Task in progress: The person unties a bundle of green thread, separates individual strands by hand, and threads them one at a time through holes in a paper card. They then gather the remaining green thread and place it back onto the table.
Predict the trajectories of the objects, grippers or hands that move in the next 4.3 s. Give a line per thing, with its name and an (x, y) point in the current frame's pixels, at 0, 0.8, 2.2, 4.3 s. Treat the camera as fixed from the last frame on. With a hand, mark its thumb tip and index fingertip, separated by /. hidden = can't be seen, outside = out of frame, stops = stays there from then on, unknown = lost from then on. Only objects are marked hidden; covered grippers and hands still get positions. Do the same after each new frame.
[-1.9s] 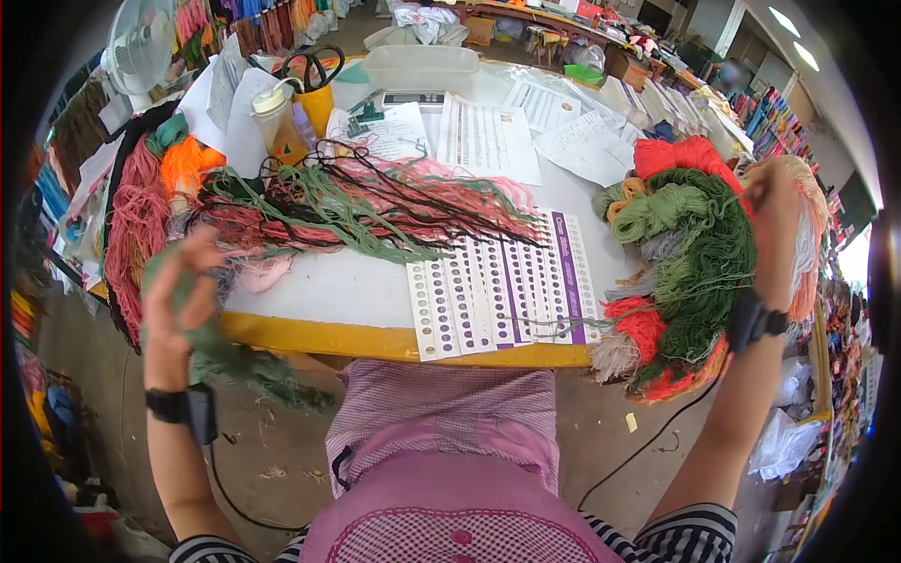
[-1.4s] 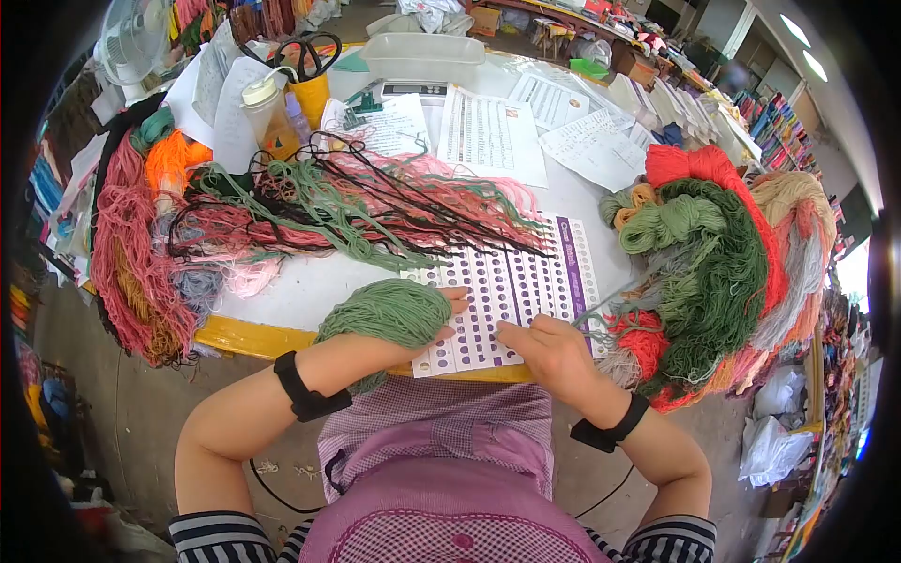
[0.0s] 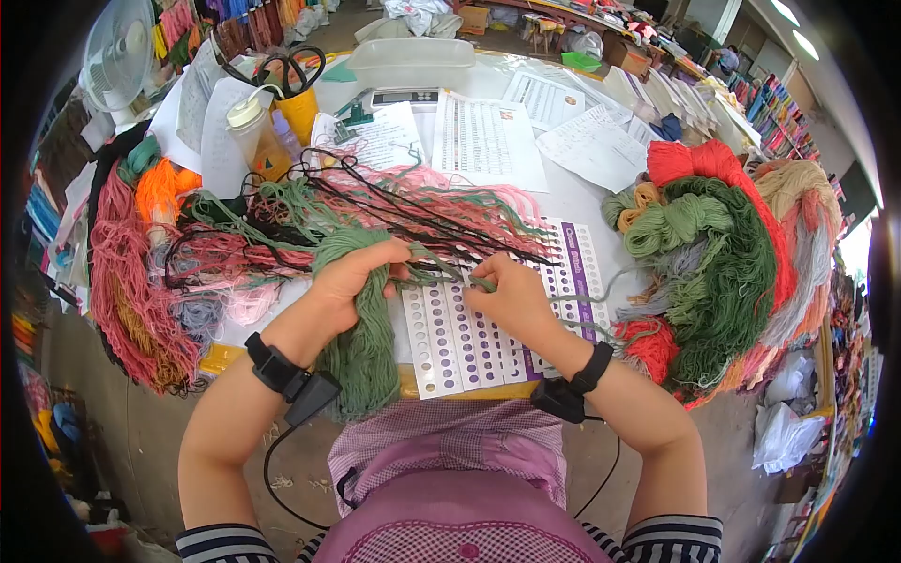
sage green thread bundle: (360, 324) (292, 310) (335, 311) (192, 351)
white and purple punched paper cards: (493, 324) (490, 325) (524, 326) (524, 326)
green thread strand: (521, 289) (421, 271) hidden hidden
left hand: (407, 248)/(412, 253) (335, 232)/(324, 253) (406, 294)/(432, 283) (111, 192)/(127, 178)
right hand: (469, 294)/(482, 275) (469, 299)/(487, 270) (453, 318)/(434, 314) (835, 226)/(828, 224)

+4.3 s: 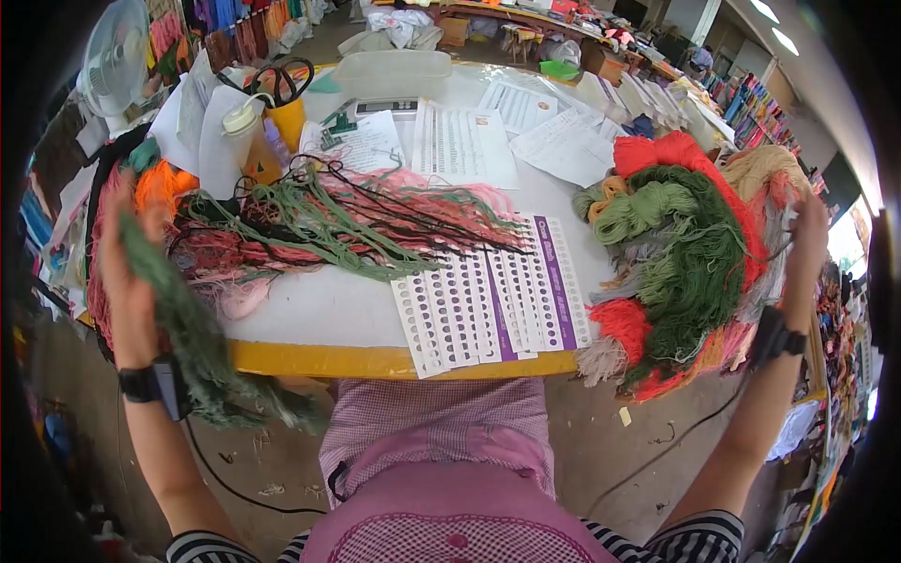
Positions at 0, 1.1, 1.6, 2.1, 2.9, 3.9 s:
sage green thread bundle: (190, 331) (391, 319) (389, 316) (379, 305) (368, 303) (356, 294)
green thread strand: hidden (591, 298) (590, 302) (580, 303) (564, 295) hidden
left hand: (123, 177)/(137, 168) (451, 281)/(454, 298) (457, 255)/(458, 273) (421, 243)/(423, 248) (443, 253)/(429, 263) (359, 212)/(432, 227)
right hand: (800, 197)/(794, 197) (479, 259)/(482, 257) (468, 276)/(480, 263) (468, 280)/(478, 267) (466, 289)/(480, 261) (426, 270)/(413, 283)

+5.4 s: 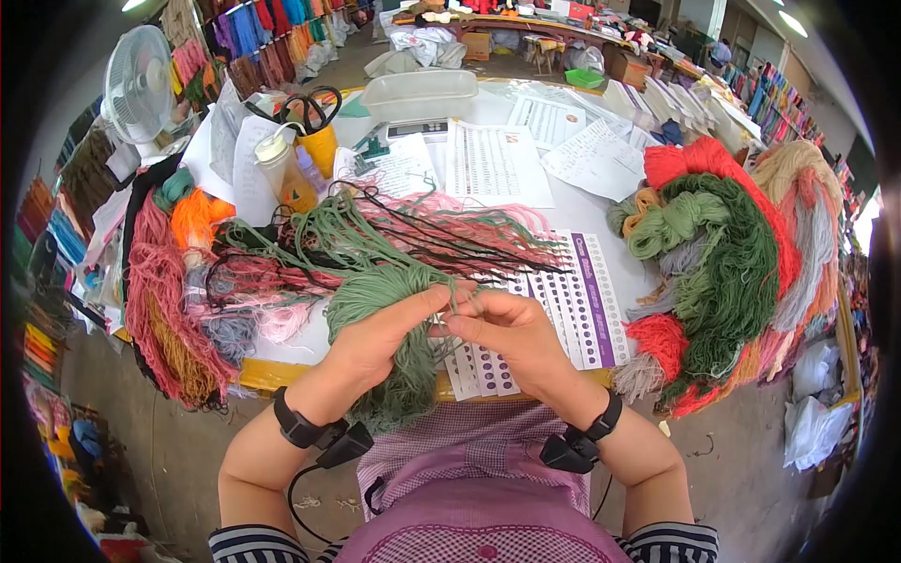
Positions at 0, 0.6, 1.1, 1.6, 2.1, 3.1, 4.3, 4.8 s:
sage green thread bundle: (383, 312) (297, 350) (269, 276) (393, 276) (387, 286) (410, 299) (369, 277) (375, 287)
white and purple punched paper cards: (552, 310) (552, 310) (552, 310) (552, 310) (534, 309) (544, 306) (525, 324) (525, 324)
green thread strand: (458, 298) (535, 315) (816, 216) (642, 298) (627, 302) (590, 301) (566, 242) hidden
left hand: (439, 287)/(465, 287) (194, 246)/(188, 258) (92, 175)/(109, 154) (500, 262)/(500, 270) (504, 279)/(510, 287) (498, 340)/(509, 319) (425, 222)/(473, 239) (459, 274)/(486, 272)
right hand: (457, 326)/(448, 319) (643, 280)/(641, 290) (859, 179)/(859, 181) (557, 281)/(554, 278) (533, 287)/(534, 289) (558, 344)/(564, 337) (541, 249)/(521, 259) (496, 293)/(488, 293)

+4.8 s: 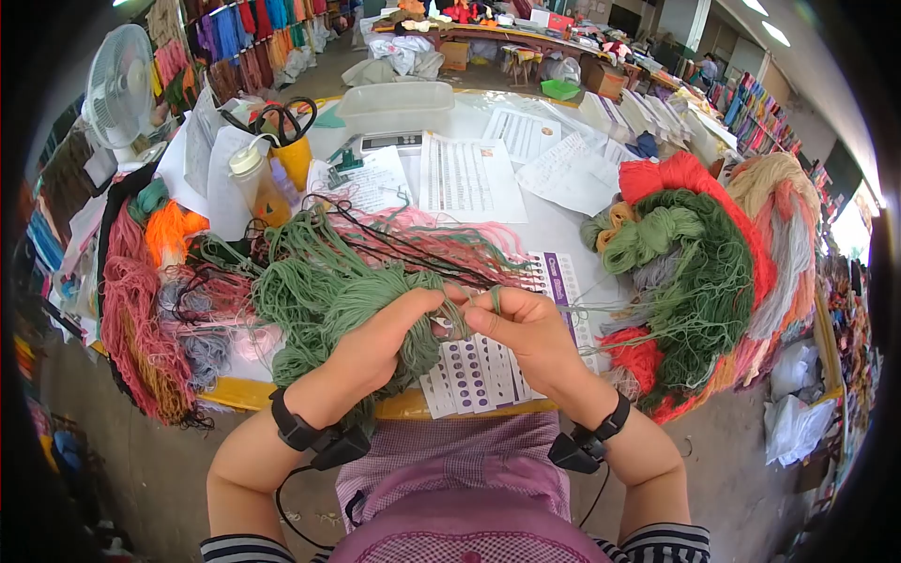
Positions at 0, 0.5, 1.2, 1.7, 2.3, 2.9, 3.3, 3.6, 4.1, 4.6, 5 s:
sage green thread bundle: (349, 310) (359, 301) (220, 288) (361, 292) (376, 307) (372, 293) (350, 321) (295, 315) (315, 297) (341, 308) (348, 312)
white and purple punched paper cards: (493, 355) (493, 355) (493, 355) (493, 355) (506, 346) (503, 344) (500, 335) (503, 338) (499, 362) stops
green thread strand: (486, 298) (518, 292) (780, 273) (621, 320) (597, 321) (595, 335) (455, 298) (406, 273) hidden hidden hidden
left hand: (434, 297)/(461, 293) (445, 286)/(465, 288) (103, 142)/(123, 133) (473, 273)/(480, 280) (489, 294)/(494, 305) (485, 299)/(495, 304) (386, 265)/(364, 295) (285, 205)/(272, 223) (304, 179)/(336, 182) (429, 288)/(457, 303) (444, 300)/(468, 293)
right hand: (470, 316)/(463, 316) (510, 297)/(496, 299) (857, 241)/(852, 240) (529, 303)/(527, 301) (504, 313)/(504, 304) (491, 327)/(509, 289) (494, 324)/(507, 300) (493, 325)/(508, 302) (480, 323)/(498, 302) (478, 323)/(463, 316) (469, 328)/(456, 322)

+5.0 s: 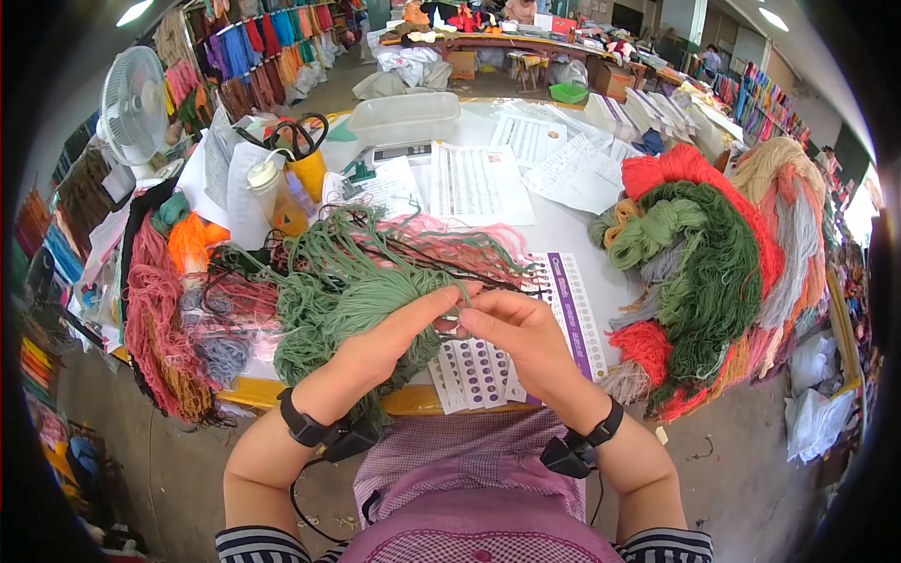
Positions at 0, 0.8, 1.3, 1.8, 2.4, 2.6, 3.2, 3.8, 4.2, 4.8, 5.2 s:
sage green thread bundle: (359, 307) (358, 307) (354, 299) (281, 318) (323, 310) (356, 299) (396, 296) (405, 307) (410, 303) (414, 284) (385, 313)
white and purple punched paper cards: (504, 352) (504, 352) (504, 352) (504, 352) (504, 352) (504, 352) (504, 352) (519, 338) (515, 340) stops
green thread strand: hidden (467, 299) (463, 304) (593, 246) (636, 342) (643, 362) (648, 320) (624, 341) (536, 295) (612, 342) (474, 295)
left hand: (446, 293)/(471, 288) (442, 298)/(466, 294) (415, 279)/(439, 282) (170, 247)/(167, 253) (287, 176)/(310, 166) (363, 168)/(384, 172) (445, 213)/(456, 221) (505, 296)/(507, 305) (509, 285)/(513, 292) (497, 277)/(520, 276) (426, 269)/(410, 292)
right hand: (470, 318)/(459, 314) (474, 317)/(465, 308) (489, 294)/(480, 297) (747, 245)/(745, 251) (699, 306)/(703, 301) (545, 414)/(548, 385) (588, 331)/(583, 322) (527, 302)/(528, 300) (526, 306)/(532, 299) (512, 317)/(530, 290) (518, 317)/(532, 295)

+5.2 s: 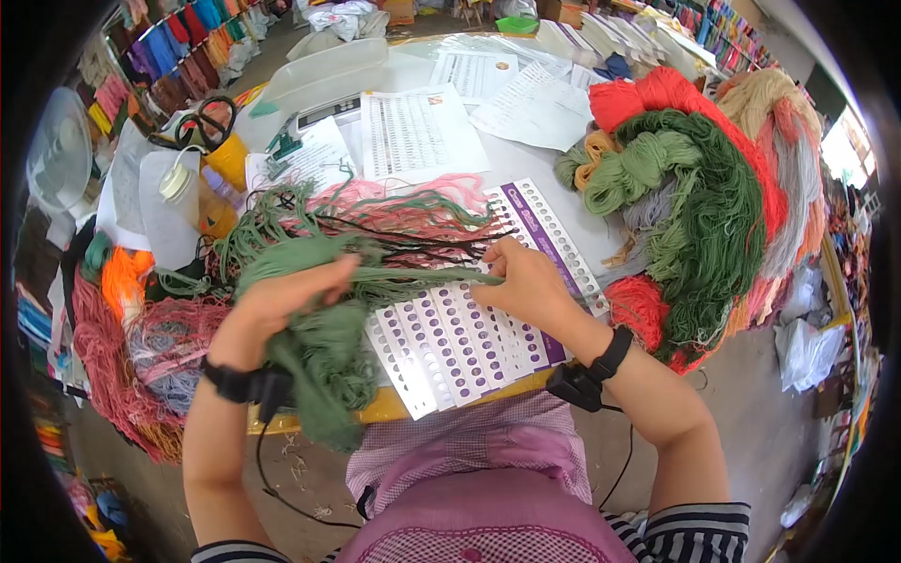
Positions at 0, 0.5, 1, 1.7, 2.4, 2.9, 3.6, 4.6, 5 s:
sage green thread bundle: (317, 324) (254, 309) (263, 334) (264, 336) (267, 331) (273, 333) (268, 335) (358, 275) (363, 302)
white and purple punched paper cards: (476, 321) (470, 319) (482, 317) (482, 317) (482, 317) (482, 317) (482, 317) (482, 317) (500, 328)
green thread strand: hidden hidden hidden hidden (383, 302) (383, 287) (532, 267) (646, 293) (625, 292)
left hand: (354, 260)/(343, 289) (192, 200)/(208, 196) (307, 278)/(384, 256) (357, 318)/(384, 291) (358, 305)/(383, 278) (356, 302)/(389, 276) (113, 265)/(114, 271) (444, 212)/(455, 217) (482, 268)/(490, 277)
right hand: (482, 291)/(495, 261) (479, 295)/(495, 266) (382, 310)/(364, 313) (406, 328)/(395, 328) (406, 325)/(395, 315) (396, 308)/(386, 306) (671, 265)/(664, 267) (513, 270)/(514, 263) (501, 265)/(507, 264)

